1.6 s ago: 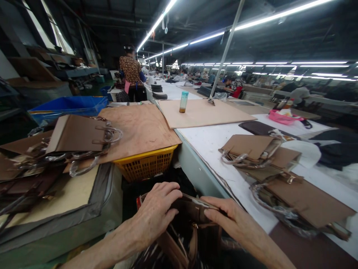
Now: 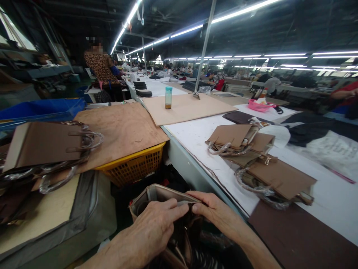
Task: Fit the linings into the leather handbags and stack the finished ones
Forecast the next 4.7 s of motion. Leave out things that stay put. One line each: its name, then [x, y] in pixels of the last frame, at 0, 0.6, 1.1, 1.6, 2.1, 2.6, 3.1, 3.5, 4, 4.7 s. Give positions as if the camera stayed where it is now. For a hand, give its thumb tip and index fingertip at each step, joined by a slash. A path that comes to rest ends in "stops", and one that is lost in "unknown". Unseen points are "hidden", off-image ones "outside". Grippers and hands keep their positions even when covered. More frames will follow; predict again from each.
brown leather handbag with lining: [171, 230] [170, 228] [169, 229] [169, 228] [168, 228] [167, 224] [168, 225] [166, 223] [164, 223] [163, 221]
left hand: [166, 222]/[190, 214] [169, 216]/[186, 204] [171, 218]/[187, 207] [169, 223]/[188, 212] [173, 213]/[185, 212] [181, 204]/[182, 214] [183, 209]/[186, 216] [176, 205]/[182, 209] [171, 199]/[180, 205] [168, 198]/[172, 204]
right hand: [191, 206]/[180, 202] [190, 203]/[179, 198] [190, 202]/[179, 200] [189, 203]/[179, 199] [190, 198]/[182, 193] [189, 197]/[182, 192] [187, 195]/[181, 201] [185, 191]/[181, 201] [181, 201]/[176, 201] [177, 199]/[173, 197]

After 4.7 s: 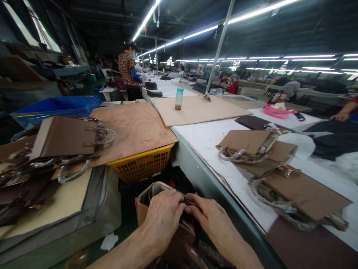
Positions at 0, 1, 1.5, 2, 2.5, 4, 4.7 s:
brown leather handbag with lining: [173, 226] [192, 230] [192, 230] [191, 231] [193, 235] [187, 237] [185, 236]
left hand: [179, 203]/[183, 210] [180, 193]/[177, 199] [182, 192]/[180, 196] [182, 191]/[181, 196] [183, 192]/[181, 200] [182, 202]/[181, 209] [177, 196]/[177, 203]
right hand: [189, 205]/[184, 201] [218, 208]/[209, 218] [218, 210]/[209, 212] [218, 213]/[212, 218] [222, 213]/[215, 218] [195, 201]/[195, 211] [194, 200]/[195, 209]

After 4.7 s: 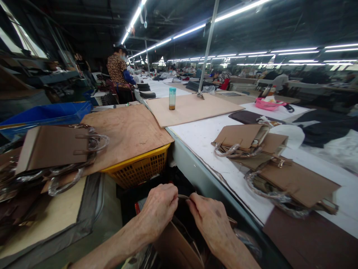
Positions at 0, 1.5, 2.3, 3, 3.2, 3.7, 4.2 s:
brown leather handbag with lining: [182, 238] [183, 230] [177, 241] [174, 237] [173, 237] [164, 233] [172, 234]
left hand: [173, 198]/[173, 205] [170, 198]/[192, 196] [178, 207]/[186, 211] [179, 199]/[183, 206] [179, 199]/[183, 204] [170, 193]/[181, 187] [177, 201]/[190, 199]
right hand: [190, 200]/[191, 209] [215, 196]/[221, 207] [201, 205]/[204, 211] [195, 199]/[202, 206] [196, 200]/[200, 205] [195, 199]/[194, 203] [199, 204]/[199, 208]

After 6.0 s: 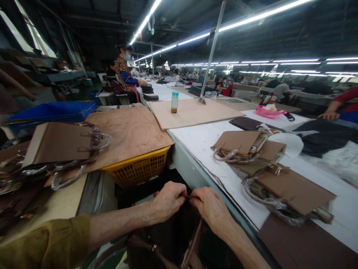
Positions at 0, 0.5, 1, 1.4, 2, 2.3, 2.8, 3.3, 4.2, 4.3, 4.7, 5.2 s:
brown leather handbag with lining: [167, 237] [169, 211] [168, 229] [166, 239] [167, 240] [167, 239] [167, 240] [175, 242] [174, 234] stops
left hand: [178, 200]/[184, 203] [184, 201]/[190, 191] [181, 202]/[187, 195] [172, 215]/[178, 202] [180, 205]/[182, 210] [180, 204]/[182, 208] [181, 203]/[182, 209] [162, 223]/[171, 211] [163, 202]/[166, 200] [165, 196]/[167, 200] [168, 198]/[165, 204] [167, 194]/[159, 204]

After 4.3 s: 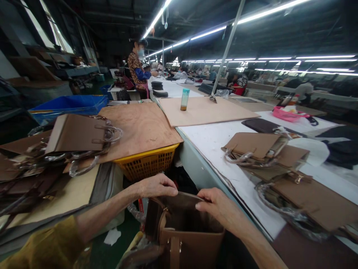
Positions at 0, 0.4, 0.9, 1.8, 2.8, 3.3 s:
brown leather handbag with lining: [185, 232] [185, 235] [185, 234] [188, 239] [188, 251] [187, 251]
left hand: [177, 194]/[177, 198] [180, 196]/[176, 202] [179, 192]/[170, 202] [182, 200]/[174, 210] [177, 213]/[168, 222] [176, 212]/[167, 220]
right hand: [199, 206]/[198, 210] [196, 201]/[204, 214] [196, 195]/[207, 208] [193, 205]/[199, 216] [186, 215]/[198, 228] [181, 217]/[190, 230]

